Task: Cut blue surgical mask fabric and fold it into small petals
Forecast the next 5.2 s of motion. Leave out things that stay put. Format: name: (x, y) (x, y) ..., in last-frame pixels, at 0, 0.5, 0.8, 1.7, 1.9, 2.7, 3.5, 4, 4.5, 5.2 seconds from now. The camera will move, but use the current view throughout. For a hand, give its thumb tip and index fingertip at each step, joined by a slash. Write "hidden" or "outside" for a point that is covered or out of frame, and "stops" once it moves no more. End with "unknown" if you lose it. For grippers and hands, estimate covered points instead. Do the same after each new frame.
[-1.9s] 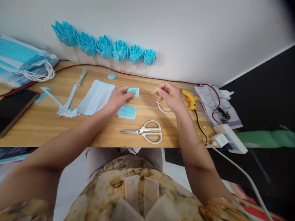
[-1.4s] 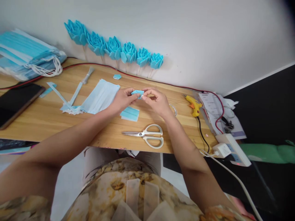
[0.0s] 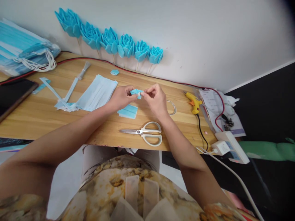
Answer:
right hand: (140, 92)/(146, 92) (141, 96)/(141, 83) (140, 93)/(140, 82) (160, 102)/(158, 103) (160, 103)/(158, 103) (160, 105)/(161, 107) (153, 89)/(155, 91) (145, 93)/(145, 95) (144, 94)/(145, 96) (142, 95)/(146, 88)

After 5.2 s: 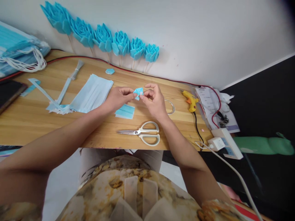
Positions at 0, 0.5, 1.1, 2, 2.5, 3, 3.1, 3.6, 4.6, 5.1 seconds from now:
small folded blue mask petal: (138, 93) (139, 92) (136, 97) (139, 96) (140, 94) (139, 92) (139, 91) (143, 88) (142, 95) (126, 84)
left hand: (139, 95)/(136, 97) (141, 95)/(137, 97) (140, 96)/(135, 97) (140, 100)/(134, 102) (141, 96)/(136, 98) (138, 94)/(134, 96) (138, 94)/(133, 96) (131, 87)/(128, 93) (139, 95)/(137, 94) (114, 73)/(113, 75)
right hand: (139, 95)/(142, 87) (139, 94)/(143, 82) (138, 97)/(138, 87) (140, 94)/(141, 86) (138, 96)/(139, 87) (139, 96)/(141, 84) (141, 96)/(142, 84) (145, 91)/(144, 86) (153, 85)/(149, 84) (150, 89)/(145, 88)

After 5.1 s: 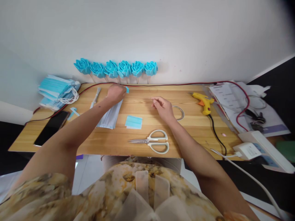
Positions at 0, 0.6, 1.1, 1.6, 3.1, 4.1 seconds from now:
small folded blue mask petal: (134, 98) (119, 90) (118, 88) hidden (118, 89) (119, 89)
left hand: (123, 92)/(123, 92) (119, 92)/(121, 89) (121, 90)/(120, 90) (122, 91)/(123, 92) (120, 90)/(120, 89) (117, 87)/(119, 87)
right hand: (153, 100)/(150, 99) (148, 107)/(144, 105) (147, 108)/(143, 107) stops

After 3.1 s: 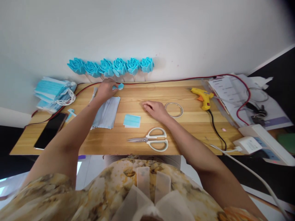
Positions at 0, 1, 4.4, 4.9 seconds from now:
right hand: (144, 106)/(140, 105) (145, 106)/(141, 106) (140, 112)/(137, 112) (137, 122)/(137, 124)

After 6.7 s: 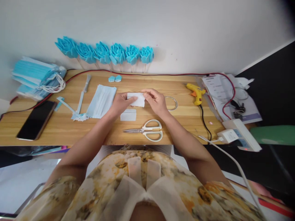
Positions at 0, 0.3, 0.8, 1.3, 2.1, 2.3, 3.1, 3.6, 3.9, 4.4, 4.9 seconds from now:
blue and white mask fabric piece: (136, 99) (132, 93) (134, 95) (135, 95) (140, 92) (138, 92) (136, 94) (136, 93) (136, 94) (135, 94) (139, 94)
left hand: (140, 97)/(137, 98) (134, 93)/(134, 91) (137, 96)/(136, 91) (141, 97)/(137, 88) (135, 92)/(134, 86) (138, 94)/(137, 98) (138, 94)/(134, 101) (139, 96)/(136, 104) (140, 97)/(136, 105) (139, 99)/(136, 104) (138, 99)/(136, 104)
right hand: (143, 94)/(140, 93) (144, 96)/(140, 90) (141, 97)/(140, 99) (142, 97)/(143, 99) (139, 100)/(138, 91) (139, 100)/(138, 91) (141, 99)/(136, 100) (140, 98)/(141, 99) (140, 97)/(142, 98) (140, 99)/(141, 100) (140, 97)/(141, 90)

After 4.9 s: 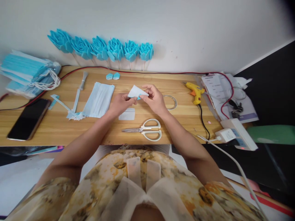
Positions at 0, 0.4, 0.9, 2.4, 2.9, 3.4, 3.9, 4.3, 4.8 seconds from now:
blue and white mask fabric piece: (137, 93) (138, 90) (137, 90) (141, 102) (138, 102) (137, 100) (138, 100) (142, 95) (139, 95)
right hand: (139, 96)/(140, 89) (138, 97)/(137, 90) (142, 92)/(143, 91) (138, 98)/(138, 97) (142, 98)/(136, 97) (141, 93)/(139, 96) (138, 97)/(140, 100) (140, 94)/(143, 98) (144, 89)/(143, 91)

